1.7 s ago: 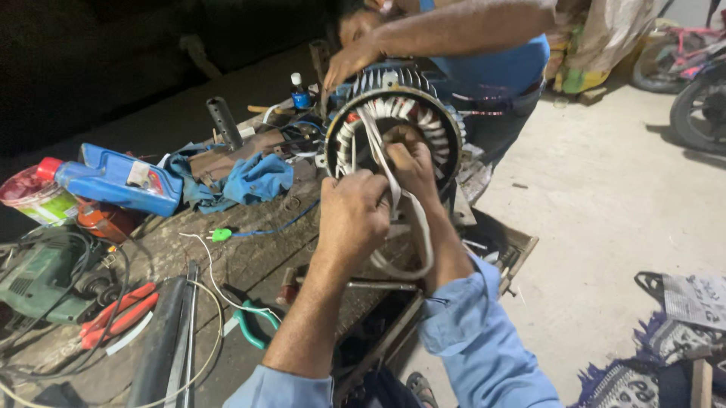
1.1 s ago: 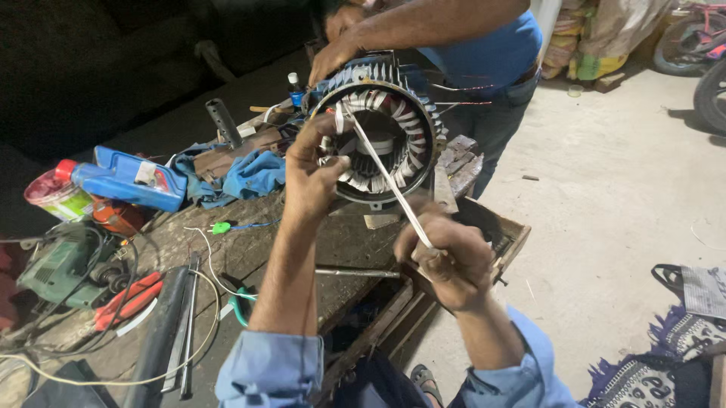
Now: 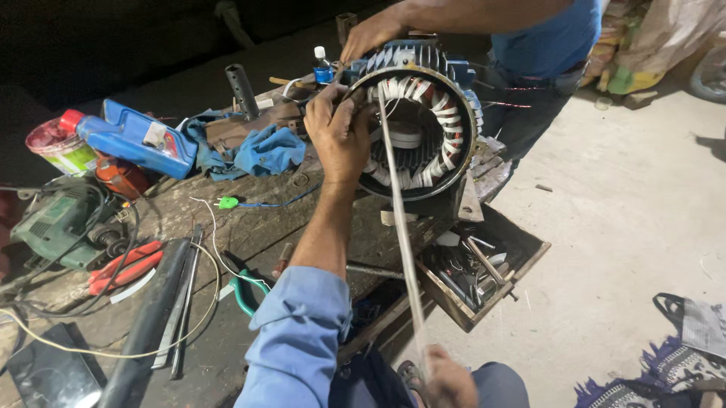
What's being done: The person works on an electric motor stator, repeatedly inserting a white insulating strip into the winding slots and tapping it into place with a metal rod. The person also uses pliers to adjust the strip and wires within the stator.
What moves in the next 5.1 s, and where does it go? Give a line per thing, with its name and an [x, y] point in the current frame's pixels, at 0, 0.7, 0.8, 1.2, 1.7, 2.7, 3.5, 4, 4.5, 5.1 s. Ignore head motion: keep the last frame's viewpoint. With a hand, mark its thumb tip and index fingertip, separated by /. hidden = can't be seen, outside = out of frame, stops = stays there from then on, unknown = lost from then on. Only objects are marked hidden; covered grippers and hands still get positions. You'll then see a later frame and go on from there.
white insulating tape strip: [400, 227] [441, 197] [440, 196] [403, 205] [408, 168] [383, 202] [423, 91] [424, 99] [421, 124] [404, 110]
red-tipped mallet with metal rod handle: [354, 267] [354, 267] [354, 267] [380, 261] [400, 125] [421, 141] [439, 148] [411, 122] [330, 270] [330, 270]
left hand: [367, 112]/[357, 100] [387, 181]/[385, 179] [403, 178]/[397, 172] [384, 166]/[380, 165] [386, 159]/[383, 163] [379, 153]/[373, 152] [367, 8]/[371, 24] [362, 5]/[370, 25] [374, 46]/[380, 64] [354, 146]/[356, 164]
right hand: [428, 377]/[427, 375] [502, 251]/[530, 240] [392, 274]/[396, 262] [416, 274]/[413, 264] [413, 140]/[425, 132] [434, 144]/[451, 143] [415, 155]/[443, 138] [408, 125]/[455, 101] [357, 224]/[361, 229] [374, 104]/[379, 106]

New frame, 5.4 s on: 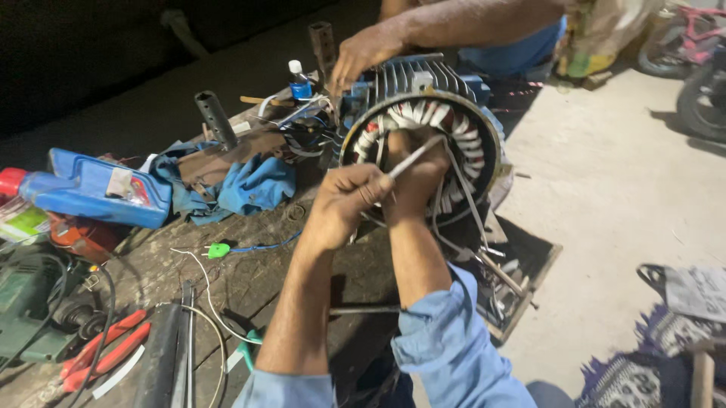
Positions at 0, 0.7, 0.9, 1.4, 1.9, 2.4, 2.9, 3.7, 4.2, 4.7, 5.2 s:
white insulating tape strip: [431, 145] [420, 144] [420, 143] [411, 157] [425, 167] [412, 200] [405, 199] [412, 196] [451, 196] [463, 219] [480, 218]
left hand: [383, 179]/[385, 199] [336, 160]/[345, 181] [336, 160]/[345, 182] [338, 158]/[346, 183] [351, 164]/[354, 185] [343, 166]/[351, 185] [342, 162]/[350, 183] [346, 164]/[350, 186] [370, 170]/[378, 190] [412, 200]/[421, 157] [395, 131]/[404, 113]
right hand: [396, 132]/[400, 129] [387, 129]/[388, 134] [388, 128]/[392, 138] [398, 143]/[401, 140] [396, 153]/[391, 147] [371, 158]/[373, 153] [375, 202]/[385, 194] [443, 302]/[422, 265] [526, 361]/[516, 328] [556, 346]/[526, 330] [620, 360]/[615, 326]

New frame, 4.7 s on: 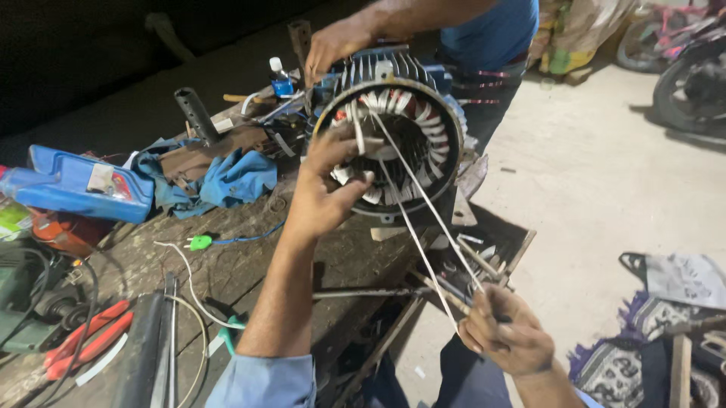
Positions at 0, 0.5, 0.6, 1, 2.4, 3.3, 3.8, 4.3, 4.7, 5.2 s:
white insulating tape strip: [422, 198] [439, 197] [466, 191] [446, 186] [411, 195] [402, 148] [403, 122] [397, 122] [394, 120] [393, 152]
red-tipped mallet with metal rod handle: [346, 294] [346, 294] [346, 294] [346, 294] [430, 157] [511, 117] [423, 125] [447, 197] [369, 290] [335, 271]
left hand: [371, 181]/[375, 139] [357, 119]/[361, 100] [360, 118]/[357, 102] [376, 143]/[374, 123] [397, 172]/[400, 155] [368, 66]/[386, 42] [354, 23]/[363, 30] [349, 22]/[360, 17] [349, 6]/[362, 2] [300, 158]/[311, 156]
right hand: [516, 318]/[489, 306] [577, 329]/[571, 296] [659, 334]/[623, 343] [577, 308]/[563, 301] [408, 158]/[430, 135] [486, 143]/[507, 150] [425, 136]/[450, 132] [424, 166]/[419, 174] [363, 282]/[373, 277] [353, 125]/[354, 117]

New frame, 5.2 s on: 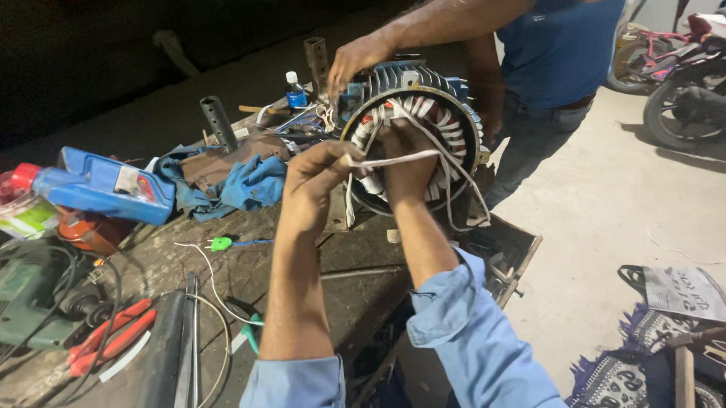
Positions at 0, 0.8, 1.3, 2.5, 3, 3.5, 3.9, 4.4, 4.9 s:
white insulating tape strip: [431, 154] [426, 220] [427, 219] [510, 224] [504, 229] [456, 213] [458, 213] [438, 229] [457, 194]
red-tipped mallet with metal rod handle: [352, 273] [352, 273] [352, 273] [352, 273] [352, 273] [352, 273] [357, 281] [526, 228] [474, 142]
left hand: [352, 154]/[362, 153] [347, 167]/[359, 161] [348, 170]/[363, 165] [397, 129]/[420, 78] [435, 178]/[452, 164] [419, 179]/[441, 139] [415, 184]/[426, 171] [414, 183]/[417, 178] [435, 170]/[444, 153]
right hand: [389, 130]/[390, 123] [390, 121]/[396, 127] [394, 157]/[401, 148] [638, 395]/[611, 391] [615, 303]/[612, 337] [440, 310]/[447, 301] [364, 292]/[369, 278] [553, 236]/[547, 230] [479, 141]/[495, 139]

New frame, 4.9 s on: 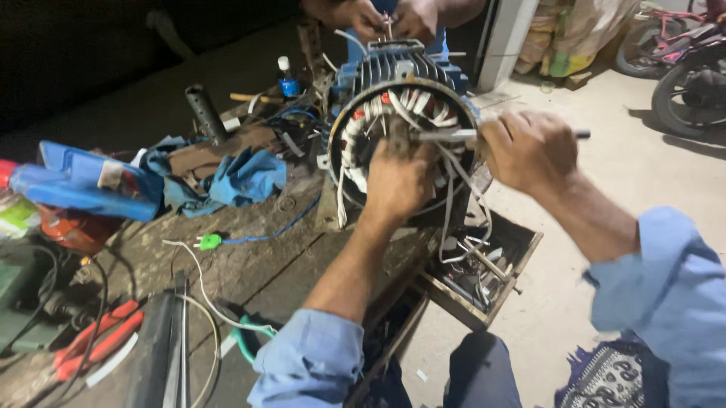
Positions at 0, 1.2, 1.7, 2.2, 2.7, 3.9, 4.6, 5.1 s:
white insulating tape strip: [451, 193] [432, 121] [422, 129] [414, 131] [431, 157] [407, 197] [393, 208] [450, 203]
red-tipped mallet with metal rod handle: [471, 136] [462, 198] [452, 120] [448, 238] [343, 283] stops
left hand: [429, 167]/[438, 149] [399, 19]/[401, 40] [392, 28]/[390, 43] [389, 15]/[390, 39] [367, 197]/[373, 192] [349, 189]/[351, 193] [352, 181]/[354, 185] [384, 185]/[385, 168]
right hand: [475, 137]/[492, 135] [481, 185]/[492, 186] [439, 131]/[462, 135] [479, 236]/[490, 236] [406, 148]/[414, 135] [384, 111]/[388, 113] [395, 119]/[395, 116] [480, 338]/[483, 334]

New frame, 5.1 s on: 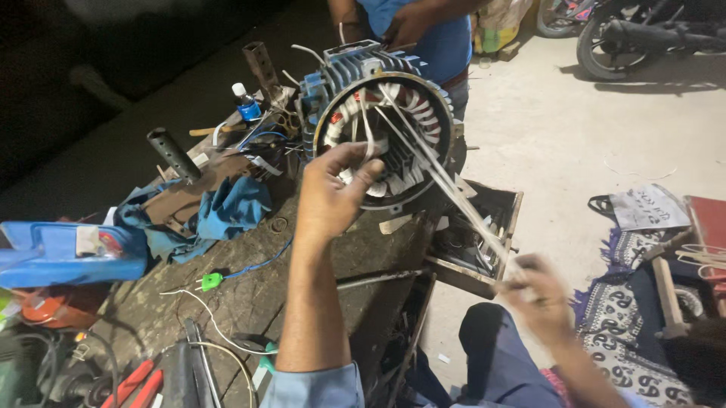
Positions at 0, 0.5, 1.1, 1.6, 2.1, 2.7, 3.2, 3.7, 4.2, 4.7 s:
white insulating tape strip: [440, 176] [443, 122] [429, 160] [422, 173] [459, 204] [427, 197] [422, 197] [415, 199] [417, 204] [418, 204]
red-tipped mallet with metal rod handle: [361, 281] [361, 281] [361, 281] [361, 281] [361, 281] [366, 275] [500, 132] [433, 113] [418, 117] [483, 103]
left hand: [380, 172]/[377, 156] [385, 153]/[390, 106] [379, 121]/[393, 92] [377, 109]/[375, 85] [419, 183]/[423, 156] [413, 169]/[420, 153] [411, 162]/[411, 146] [407, 162]/[410, 145] [409, 163]/[412, 148] [412, 125]/[421, 128]
right hand: [497, 294]/[498, 289] [434, 198]/[441, 174] [409, 214]/[413, 214] [414, 223]/[417, 233] [524, 218]/[511, 229] [366, 293]/[363, 280] [488, 140]/[486, 133] [424, 126]/[430, 123] [416, 118]/[431, 121] [477, 107]/[484, 114]

